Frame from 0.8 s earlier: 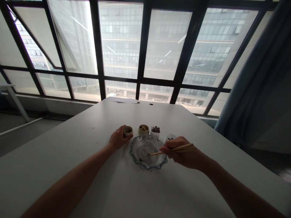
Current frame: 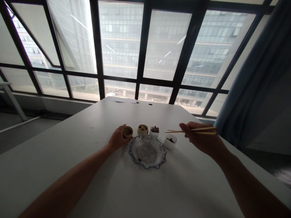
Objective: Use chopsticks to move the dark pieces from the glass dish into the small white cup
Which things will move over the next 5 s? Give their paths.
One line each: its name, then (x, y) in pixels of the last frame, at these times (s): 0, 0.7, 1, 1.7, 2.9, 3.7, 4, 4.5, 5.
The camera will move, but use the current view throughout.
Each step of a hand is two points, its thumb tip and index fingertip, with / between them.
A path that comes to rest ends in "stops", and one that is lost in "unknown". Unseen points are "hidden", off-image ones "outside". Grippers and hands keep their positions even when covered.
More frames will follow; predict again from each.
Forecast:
pair of wooden chopsticks: (191, 131) (166, 153) (167, 153) (166, 151) (172, 152) (192, 130) (166, 149) (150, 152) (148, 152)
small dark piece: (140, 159) (140, 159) (140, 159) (140, 159) (149, 158) (172, 135) hidden hidden hidden
left hand: (131, 136)/(127, 125) (128, 136)/(126, 126) (129, 136)/(126, 126) (128, 136)/(126, 126) (128, 136)/(126, 126) (130, 135)/(126, 125) (130, 134)/(125, 124) (130, 134)/(125, 124) (124, 138)/(120, 130)
right hand: (180, 126)/(185, 137) (156, 153)/(165, 163) (156, 152)/(166, 162) (157, 149)/(166, 160) (160, 151)/(172, 160) (181, 125)/(187, 136) (156, 145)/(162, 150) (151, 155)/(151, 155) (166, 160)/(163, 155)

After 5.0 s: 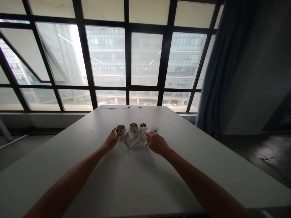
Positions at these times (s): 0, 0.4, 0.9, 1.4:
small white cup: (155, 131) (154, 130) (159, 130) (171, 129)
small beige bowl of brown food: (121, 130) (121, 129) (126, 128) (130, 127)
right hand: (147, 137)/(146, 136) (152, 130)/(153, 126) (156, 129)/(157, 126) (170, 127)/(171, 124)

